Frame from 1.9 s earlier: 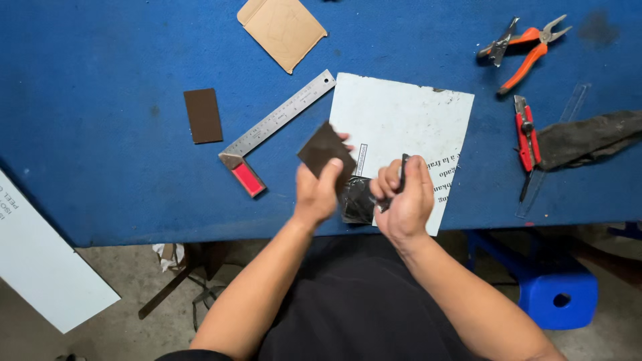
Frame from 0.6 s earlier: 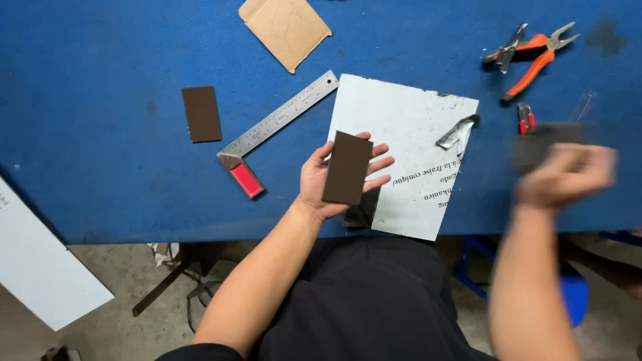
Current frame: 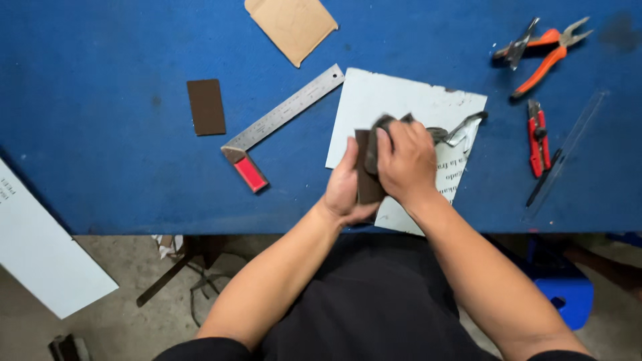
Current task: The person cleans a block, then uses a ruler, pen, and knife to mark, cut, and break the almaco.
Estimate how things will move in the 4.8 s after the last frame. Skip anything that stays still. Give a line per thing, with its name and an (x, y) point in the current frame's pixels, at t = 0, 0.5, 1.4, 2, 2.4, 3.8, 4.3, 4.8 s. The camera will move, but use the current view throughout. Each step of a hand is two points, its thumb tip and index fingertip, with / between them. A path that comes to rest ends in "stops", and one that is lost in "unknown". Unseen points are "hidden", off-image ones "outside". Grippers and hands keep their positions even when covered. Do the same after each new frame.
brown rectangular block: (367, 170) (369, 162) hidden hidden (204, 102) (200, 105) (202, 105) (199, 112)
dark gray cloth: (386, 135) (420, 141) (340, 165) (547, 128) (552, 151) (564, 172) (579, 151) (597, 127)
left hand: (352, 140)/(389, 132) (361, 140)/(366, 126) (307, 142)/(343, 134) (259, 142)/(251, 114) (227, 96)/(163, 64) (220, 107)/(176, 95) (221, 108)/(177, 95) (207, 102)/(161, 97)
right hand: (379, 131)/(390, 146) (402, 139)/(402, 154) (334, 186)/(324, 166) (609, 125)/(610, 115) (610, 147)/(605, 135) (627, 176)/(627, 158) unknown

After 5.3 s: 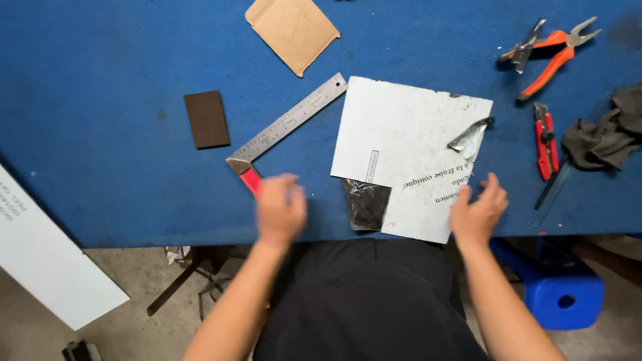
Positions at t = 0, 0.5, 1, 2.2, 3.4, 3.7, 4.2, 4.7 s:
white notched composite panel: (411, 155) (410, 157) (409, 161) (425, 149) (419, 148) stops
steel try square with red handle: (276, 130) (276, 130) (276, 130) (285, 128) (268, 142) stops
tan cardboard piece: (293, 31) (293, 31) (293, 31) (293, 31) (308, 92) (340, 176) (367, 201) (371, 210)
left hand: (292, 187)/(295, 179) (354, 215)/(360, 203) (362, 202)/(347, 185) (256, 155)/(239, 140) (304, 99)/(287, 85) (324, 171)/(320, 149) (344, 193)/(346, 165) (346, 199)/(351, 176)
right hand: (464, 192)/(489, 176) (382, 223)/(380, 197) (450, 181)/(482, 163) (485, 156)/(487, 153) (492, 165)/(490, 165) (492, 162)/(487, 166) stops

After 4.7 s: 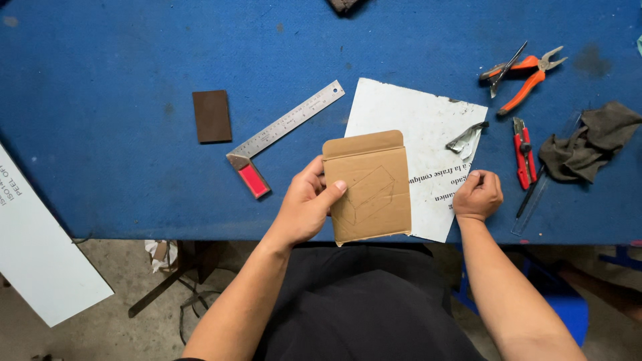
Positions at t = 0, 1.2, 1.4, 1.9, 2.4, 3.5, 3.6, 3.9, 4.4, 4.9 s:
steel try square with red handle: (274, 131) (274, 131) (274, 131) (274, 131) (274, 131) (298, 129) (312, 134) (412, 184) (445, 196) (442, 197)
tan cardboard piece: (367, 188) (191, 195) (193, 199) stops
red utility knife: (525, 153) (525, 153) (525, 153) (525, 153) (524, 142) (576, 197) stops
left hand: (345, 182)/(349, 162) (204, 185)/(160, 185) (217, 181)/(173, 182) (299, 171)/(280, 150) (355, 190)/(351, 194) (266, 164)/(256, 158) (277, 168)/(269, 161) (356, 204)/(358, 185) (398, 210)/(387, 175) (398, 221)/(380, 185)
right hand: (476, 174)/(474, 178) (475, 175)/(474, 180) (476, 174)/(474, 180) (512, 170)/(513, 164) (516, 148)/(531, 140) (474, 183)/(484, 170) (448, 188)/(458, 173) (470, 190)/(470, 194) (498, 209)/(495, 221) (492, 209)/(486, 221)

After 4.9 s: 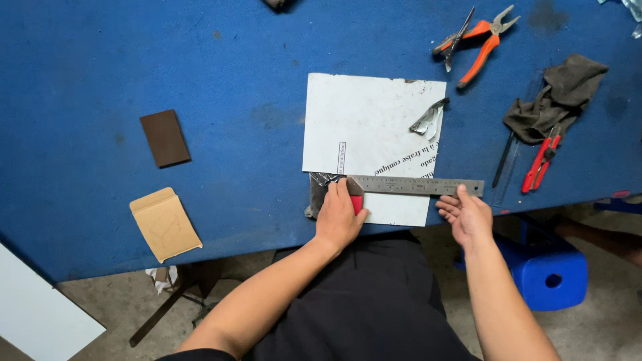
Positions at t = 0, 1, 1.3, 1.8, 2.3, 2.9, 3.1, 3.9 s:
white notched composite panel: (373, 146) (373, 146) (373, 146) (374, 146) (354, 113) (348, 116) stops
steel try square with red handle: (399, 186) (397, 184) (397, 183) (397, 184) (360, 159) (359, 159) (349, 172) (355, 157)
left hand: (365, 213)/(343, 180) (364, 210)/(343, 178) (364, 211)/(342, 179) (365, 210)/(342, 176) (319, 169)/(308, 144) (319, 177)/(304, 151) (315, 183)/(304, 158) (318, 171)/(304, 151)
right hand: (462, 184)/(459, 197) (461, 187)/(453, 201) (458, 189)/(452, 200) (418, 219)/(425, 217) (373, 215)/(379, 202) (390, 194)/(392, 186) (392, 195)/(397, 179) (393, 181)/(395, 169)

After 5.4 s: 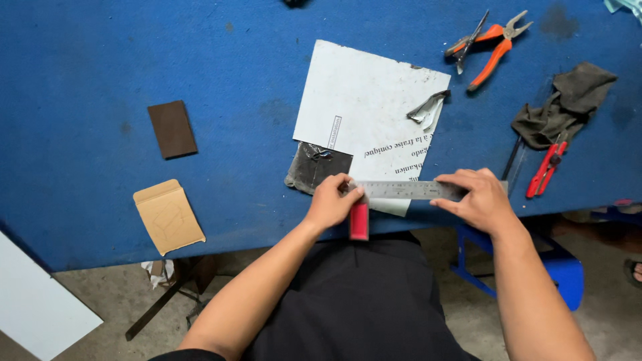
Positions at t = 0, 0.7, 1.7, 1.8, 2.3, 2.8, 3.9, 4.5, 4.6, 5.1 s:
steel try square with red handle: (401, 190) (399, 151) (363, 140) (347, 148) (307, 141) (324, 138) stops
left hand: (361, 192)/(353, 183) (368, 190)/(361, 192) (315, 193)/(307, 195) (316, 188)/(310, 187) (312, 188)/(296, 174) (325, 190)/(311, 173) (320, 197)/(309, 180) (321, 197)/(308, 180) (325, 198)/(308, 179) (329, 195)/(308, 178)
right hand: (432, 202)/(437, 182) (375, 215)/(385, 190) (367, 202)/(366, 179) (356, 206)/(353, 185) (322, 199)/(317, 177) (335, 199)/(332, 178) (357, 196)/(367, 177) (355, 196)/(360, 179) stops

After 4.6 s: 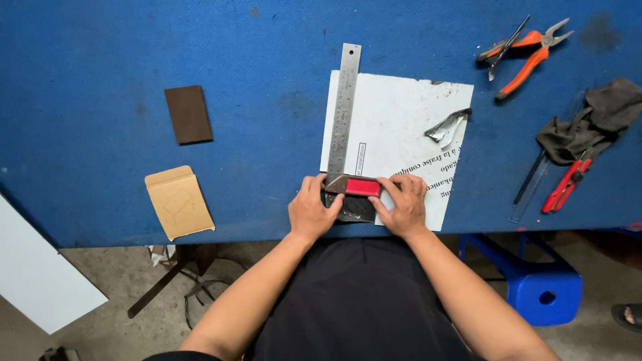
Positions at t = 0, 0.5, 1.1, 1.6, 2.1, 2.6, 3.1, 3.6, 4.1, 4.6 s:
white notched composite panel: (395, 148) (395, 148) (395, 148) (395, 148) (395, 148) (395, 148) (395, 150) (382, 135) (375, 128) (373, 127)
steel try square with red handle: (340, 132) (340, 133) (375, 138) (410, 170) (409, 195) (413, 192) (417, 192) (383, 182) (365, 189) (366, 187)
left hand: (341, 198)/(325, 177) (344, 195)/(325, 176) (338, 187)/(337, 179) (361, 169)/(367, 166) (365, 186)/(359, 178) (371, 205)/(359, 183) (380, 213)/(363, 185) (343, 189)/(335, 160) (328, 192)/(319, 170) (333, 195)/(321, 172)
right hand: (370, 197)/(378, 180) (370, 197)/(377, 177) (370, 214)/(384, 193) (398, 200)/(417, 177) (402, 202)/(405, 184) (403, 198)/(409, 179) (429, 197)/(439, 184) (417, 206)/(426, 191) (395, 218)/(406, 199) (400, 213)/(406, 197)

